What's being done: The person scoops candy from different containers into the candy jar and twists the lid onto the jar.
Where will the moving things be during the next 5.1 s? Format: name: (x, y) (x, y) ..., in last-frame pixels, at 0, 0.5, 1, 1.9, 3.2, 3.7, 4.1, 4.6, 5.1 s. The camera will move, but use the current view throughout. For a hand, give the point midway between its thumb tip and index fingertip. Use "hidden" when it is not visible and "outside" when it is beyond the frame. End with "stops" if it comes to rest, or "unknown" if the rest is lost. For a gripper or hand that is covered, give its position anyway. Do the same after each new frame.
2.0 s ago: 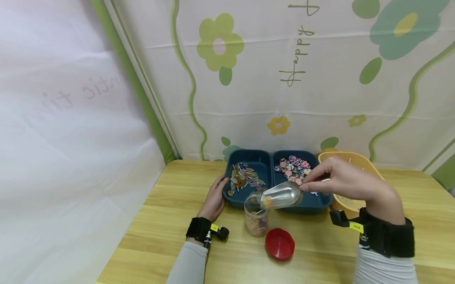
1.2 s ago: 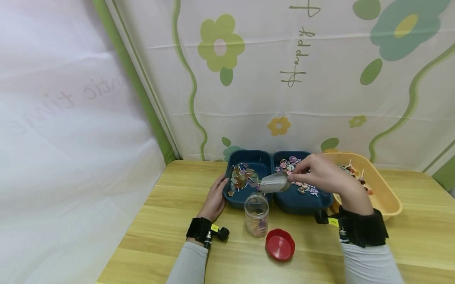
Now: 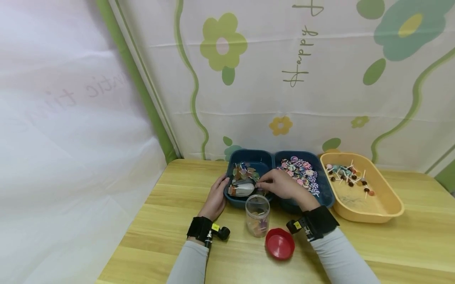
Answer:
metal scoop: (243, 188) (244, 184) (246, 179) (259, 164) (288, 198) (281, 179) (262, 177) (243, 190) (242, 190)
bright orange lollipop: (232, 190) (231, 186) (233, 181) (246, 164) hidden hidden hidden hidden hidden
right hand: (258, 188) (261, 184) (264, 181) (282, 168) (312, 194) (298, 180) (276, 179) (259, 190) (259, 189)

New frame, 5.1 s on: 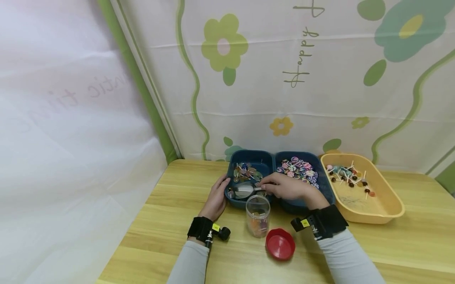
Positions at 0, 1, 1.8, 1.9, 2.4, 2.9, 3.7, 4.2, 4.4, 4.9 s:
metal scoop: (242, 190) (255, 160) (281, 182) (283, 191) (286, 196) (276, 176) (244, 190) (243, 182) (246, 178) (252, 159)
pale pink lollipop: (231, 193) (259, 164) (286, 188) (286, 196) hidden hidden hidden hidden hidden hidden
yellow lollipop: hidden hidden hidden hidden hidden hidden (234, 192) (230, 183) (232, 179) (238, 158)
right hand: (259, 190) (280, 167) (315, 178) (316, 183) (316, 186) (298, 174) (260, 186) (264, 181) (265, 178) (276, 164)

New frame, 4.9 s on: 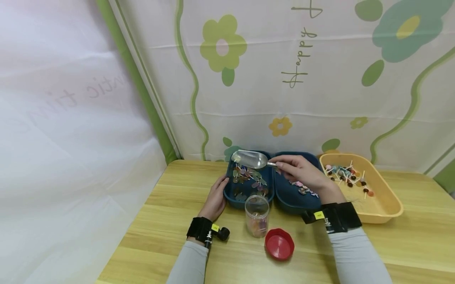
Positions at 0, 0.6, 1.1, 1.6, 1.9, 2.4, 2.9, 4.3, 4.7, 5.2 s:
metal scoop: (251, 159) (264, 155) (284, 192) (286, 197) (281, 179) (265, 187) (243, 192) (244, 179) (251, 165) (260, 152)
yellow lollipop: (237, 158) (273, 162) (292, 196) hidden hidden hidden hidden hidden hidden hidden
pale yellow lollipop: hidden hidden hidden hidden hidden hidden (232, 194) (231, 179) (237, 164) (267, 159)
right hand: (275, 164) (295, 161) (316, 183) (315, 187) (312, 174) (275, 183) (257, 190) (264, 181) (272, 171) (285, 161)

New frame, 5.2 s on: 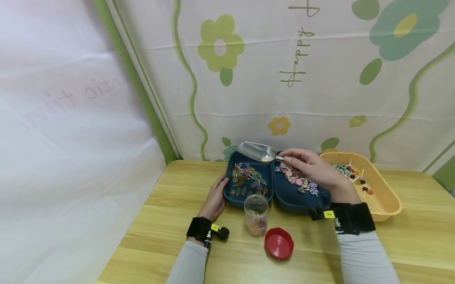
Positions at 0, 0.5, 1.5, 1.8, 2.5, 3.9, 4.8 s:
metal scoop: (258, 151) (272, 164) (286, 195) (285, 185) (273, 173) (243, 186) (243, 184)
pale yellow lollipop: (266, 159) (278, 170) hidden hidden hidden hidden hidden
right hand: (284, 160) (304, 167) (317, 186) (316, 178) (290, 171) (257, 190) (263, 189)

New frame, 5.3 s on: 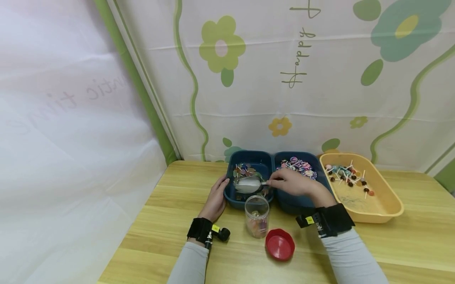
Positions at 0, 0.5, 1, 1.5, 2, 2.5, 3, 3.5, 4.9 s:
metal scoop: (249, 185) (244, 192) (242, 191) (243, 181) (250, 168) (262, 163) (281, 181) (288, 198) (248, 187)
orange star lollipop: hidden (229, 192) (230, 194) (231, 183) (237, 169) (270, 171) (293, 187) (283, 202) hidden
right hand: (269, 187) (260, 195) (259, 191) (261, 183) (273, 173) (289, 168) (313, 179) (316, 191) (263, 189)

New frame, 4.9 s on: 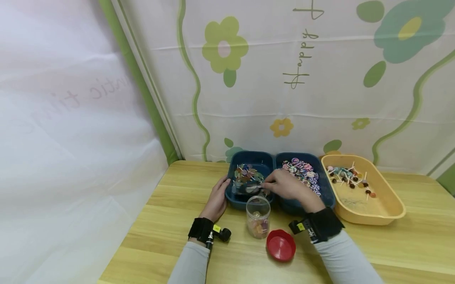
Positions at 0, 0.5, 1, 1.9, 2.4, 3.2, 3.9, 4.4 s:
metal scoop: (250, 188) (244, 184) (244, 188) (243, 187) (244, 181) (271, 157) (287, 189) (290, 197)
right hand: (265, 189) (260, 185) (261, 186) (264, 186) (265, 183) (300, 162) (320, 181) (321, 187)

